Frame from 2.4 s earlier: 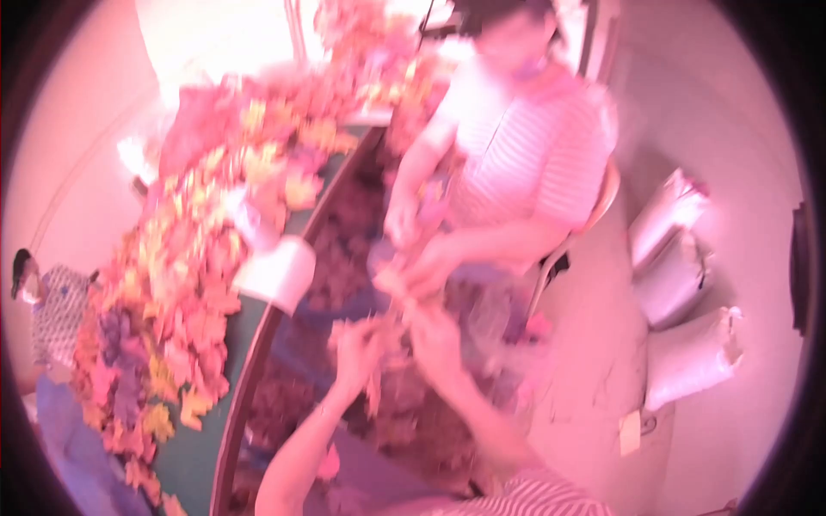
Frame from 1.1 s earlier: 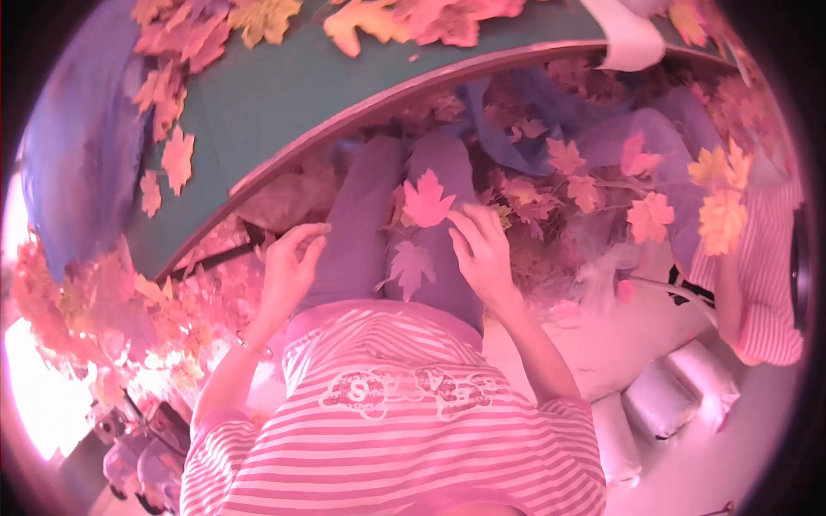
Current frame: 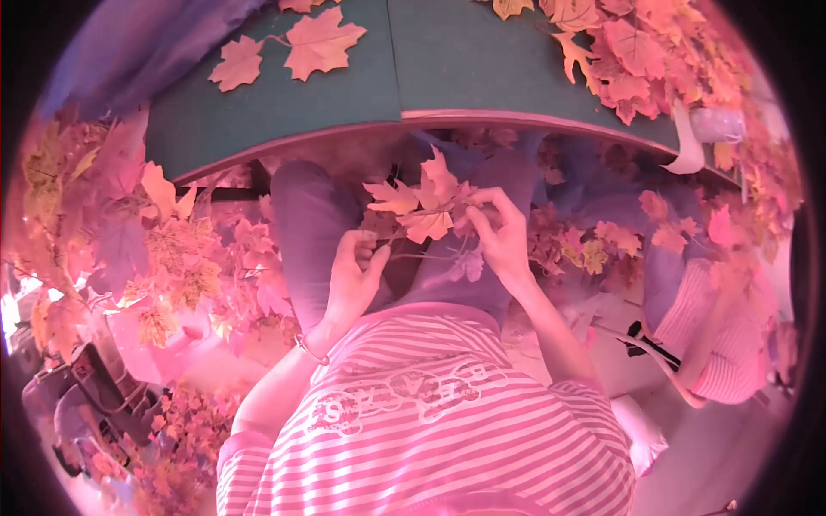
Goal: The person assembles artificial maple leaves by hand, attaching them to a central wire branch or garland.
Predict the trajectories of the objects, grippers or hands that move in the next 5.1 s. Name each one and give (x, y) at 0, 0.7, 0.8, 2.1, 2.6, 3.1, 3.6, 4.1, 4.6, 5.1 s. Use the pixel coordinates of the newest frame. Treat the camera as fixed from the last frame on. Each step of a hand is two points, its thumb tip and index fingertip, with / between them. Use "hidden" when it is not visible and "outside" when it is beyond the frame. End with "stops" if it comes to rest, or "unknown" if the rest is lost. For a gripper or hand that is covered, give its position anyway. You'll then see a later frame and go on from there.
wire branch with maple leaves: (432, 217) (399, 242) (403, 245) (399, 235) (397, 230) (402, 228) (404, 219) (419, 220) (445, 212) (435, 218)
left hand: (382, 250)/(378, 241) (413, 282)/(418, 277) (410, 281)/(418, 275) (399, 264)/(403, 264) (400, 259)/(404, 256) (392, 251)/(398, 236) (387, 250)/(392, 245) (401, 249)/(405, 248) (434, 248)/(437, 244) (424, 253)/(428, 248)
right hand: (469, 208)/(470, 205) (440, 254)/(425, 231) (438, 260)/(416, 239) (390, 231)/(395, 224) (385, 231)/(393, 227) (398, 262)/(410, 240) (411, 252)/(406, 235) (436, 250)/(429, 236) (453, 255)/(448, 249) (439, 261)/(438, 242)

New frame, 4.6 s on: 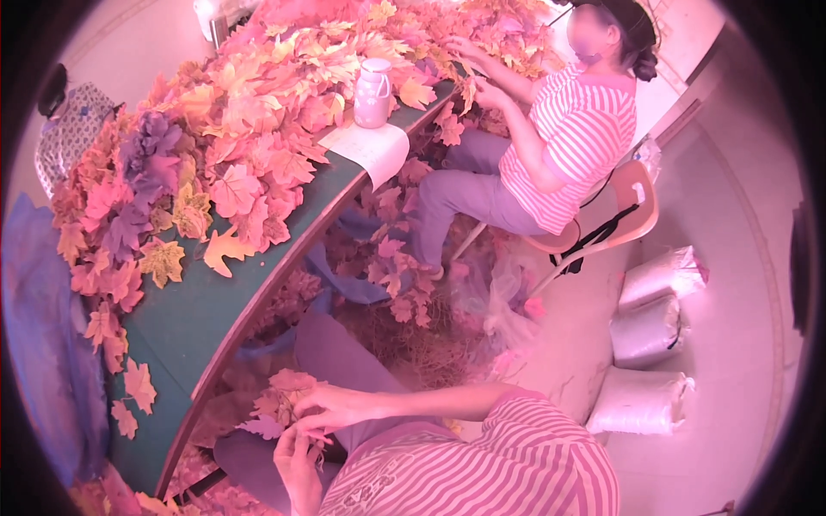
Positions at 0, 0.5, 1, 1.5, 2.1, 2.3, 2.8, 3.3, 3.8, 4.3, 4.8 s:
wire branch with maple leaves: (281, 406) (284, 413) (275, 425) (268, 449) (301, 464) (291, 482) (269, 479) (265, 477) (280, 470) (285, 487) (263, 469)
left hand: (301, 429)/(303, 423) (302, 436)/(304, 429) (294, 448)/(304, 444) (290, 472)/(292, 463) (316, 499)/(313, 490) (304, 515)/(301, 509) outside/(301, 512) outside/(300, 510) outside/(313, 515) outside/(324, 514) (305, 512)/(304, 506)
right hand: (302, 428)/(307, 423) (309, 434)/(300, 424) (308, 436)/(289, 428) (305, 462)/(281, 447) (305, 428)/(293, 425) (290, 446)/(273, 450) (269, 459)/(258, 460) (261, 463)/(244, 466) (277, 427)/(272, 427) (290, 489)/(279, 487) (266, 467)/(254, 468)

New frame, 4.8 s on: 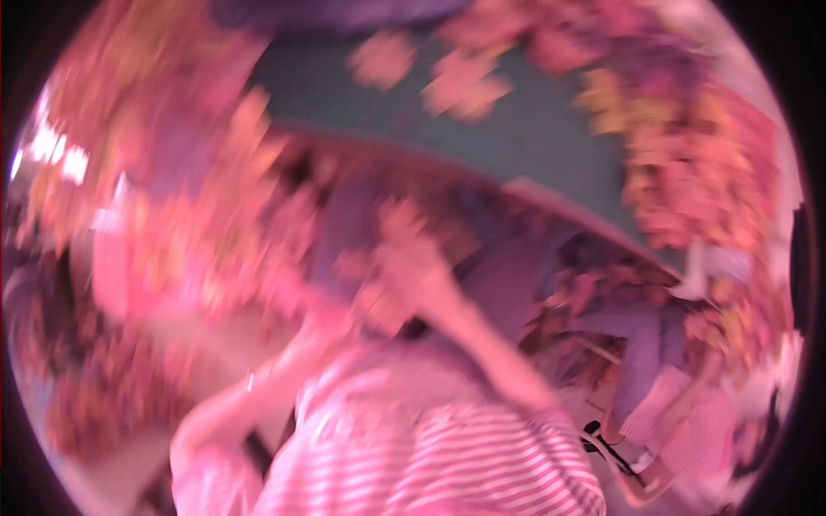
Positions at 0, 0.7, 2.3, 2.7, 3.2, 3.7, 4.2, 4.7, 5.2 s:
wire branch with maple leaves: (381, 264) (371, 250) (370, 278) (362, 272) (378, 266) (385, 268) (386, 269) (395, 268) (407, 276)
yellow maple leaf: (604, 99) (604, 99) hidden (387, 349) (407, 347) (413, 350) (416, 352) (419, 346) (432, 347)
left hand: (342, 328)/(348, 324) (339, 286)/(344, 282) (342, 318)/(348, 314) (338, 317)/(345, 311) (372, 300)/(386, 294) (391, 303)/(394, 295) (398, 299)/(403, 309) (403, 305)/(407, 300) (409, 299)/(421, 296)
right hand: (392, 271)/(383, 257) (633, 113)/(632, 105) (360, 398)/(366, 387) (376, 317)/(375, 312) (405, 318)/(404, 308) (416, 324)/(418, 318) (420, 325)/(422, 319) (424, 320)/(426, 316) (430, 313)/(431, 310)

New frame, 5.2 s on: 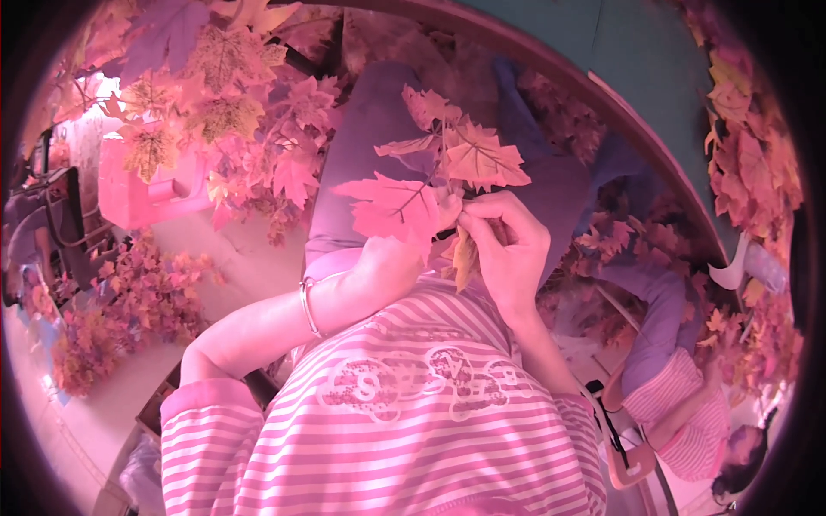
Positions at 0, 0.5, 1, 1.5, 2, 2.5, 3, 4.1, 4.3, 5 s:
wire branch with maple leaves: (441, 165) (505, 145) (494, 124) (402, 91) (402, 90) (496, 189) (492, 190) (533, 195) (542, 221) (541, 240)
yellow maple leaf: (461, 258) (522, 228) (512, 214) outside (438, 80) (523, 247) (523, 280) (568, 291) (568, 316) (551, 327)
left hand: (441, 194)/(456, 193) (453, 218)/(477, 227) (464, 232)/(479, 228) (270, 2)/outside (402, 120)/(412, 108) (480, 245)/(488, 235) (485, 274)/(494, 267) (512, 292)/(521, 302) (524, 325)/(522, 327) (522, 342)/(523, 332)
right hand: (465, 215)/(467, 212) (519, 180)/(514, 156) (513, 165)/(499, 143) (479, 173)/(483, 176) (681, 402)/(690, 397) (561, 308)/(601, 257) (516, 248)/(501, 217) (560, 220)/(568, 208) (564, 263)/(573, 247) (555, 296)/(565, 287)

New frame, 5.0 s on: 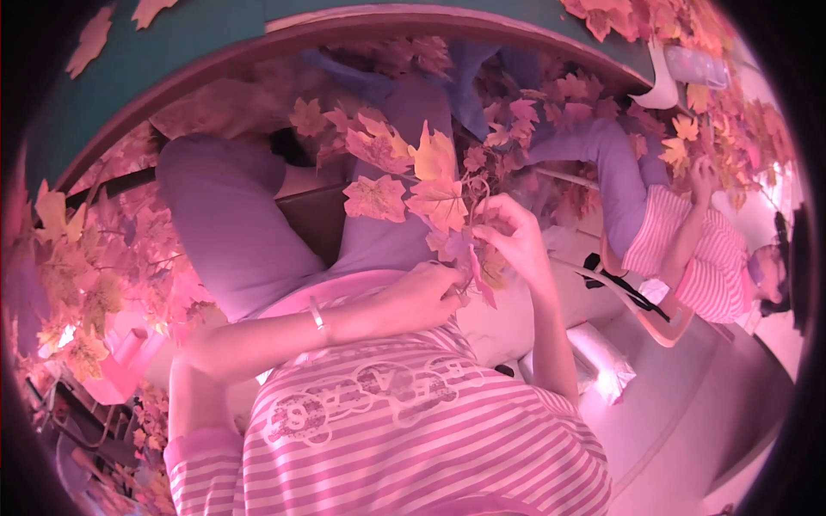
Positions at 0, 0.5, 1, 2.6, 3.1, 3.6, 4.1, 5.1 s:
wire branch with maple leaves: (423, 187) (428, 180) (429, 186) (361, 166) (358, 173) (326, 173) (324, 172) (401, 143)
yellow maple leaf: (488, 264) (485, 259) (477, 276) (431, 183) (433, 175) (394, 191) (400, 201) (494, 175)
red-pink maple leaf sprig: hidden hidden hidden outside (430, 272) (404, 287) (404, 289) (486, 279)
left hand: (463, 299)/(462, 285) (476, 314)/(495, 291) (437, 263)/(437, 257) (384, 244)/(406, 222) (392, 253)/(404, 251) (378, 236)/(386, 237) (386, 239)/(390, 245) (494, 241)/(495, 238)
right hand: (475, 230)/(481, 215) (471, 213)/(483, 204) (474, 206)/(487, 200) unknown

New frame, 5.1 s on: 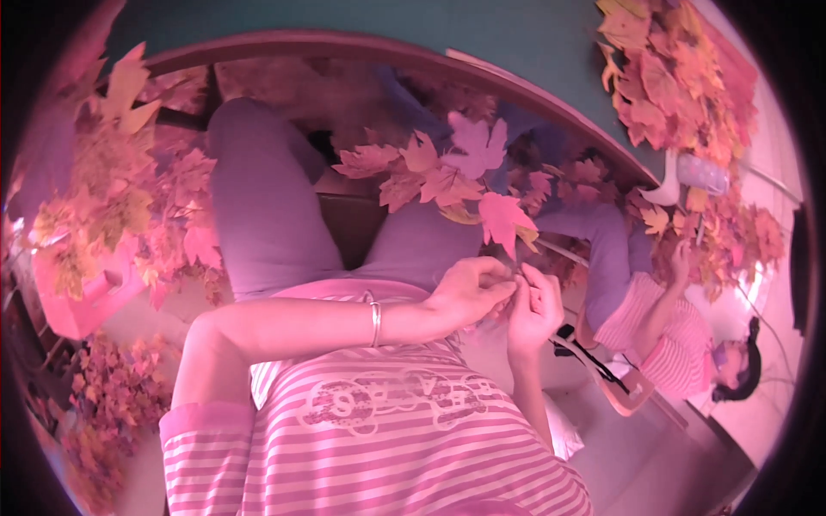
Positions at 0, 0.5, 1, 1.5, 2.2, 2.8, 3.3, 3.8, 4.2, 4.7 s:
wire branch with maple leaves: (458, 183) (454, 190) (471, 191) (464, 191) (453, 180) (349, 163) (257, 194) (243, 213) (237, 230) (250, 227)
yellow maple leaf: (525, 232) (513, 244) (513, 229) (505, 205) hidden hidden hidden hidden hidden hidden
red-pink maple leaf sprig: (496, 316) (480, 319) (476, 292) (463, 256) (447, 228) (368, 212) (196, 313) (209, 323) (222, 330) (217, 333)
left hand: (515, 284)/(513, 283) (492, 295)/(482, 303) (480, 267)/(479, 272) (454, 238)/(454, 243) (435, 214)/(438, 217) (345, 214)/(356, 194) (188, 303)/(201, 288) (195, 308)/(204, 306) (204, 321)/(209, 303) (203, 326)/(210, 312)
right hand: (518, 280)/(524, 268) (498, 290)/(505, 279) (492, 261)/(501, 242) (493, 270)/(497, 240) (437, 301)/(428, 277) (425, 298)/(413, 280) (333, 231)/(323, 227) (326, 205)/(311, 196) (294, 219)/(278, 188) (280, 280)/(255, 259)

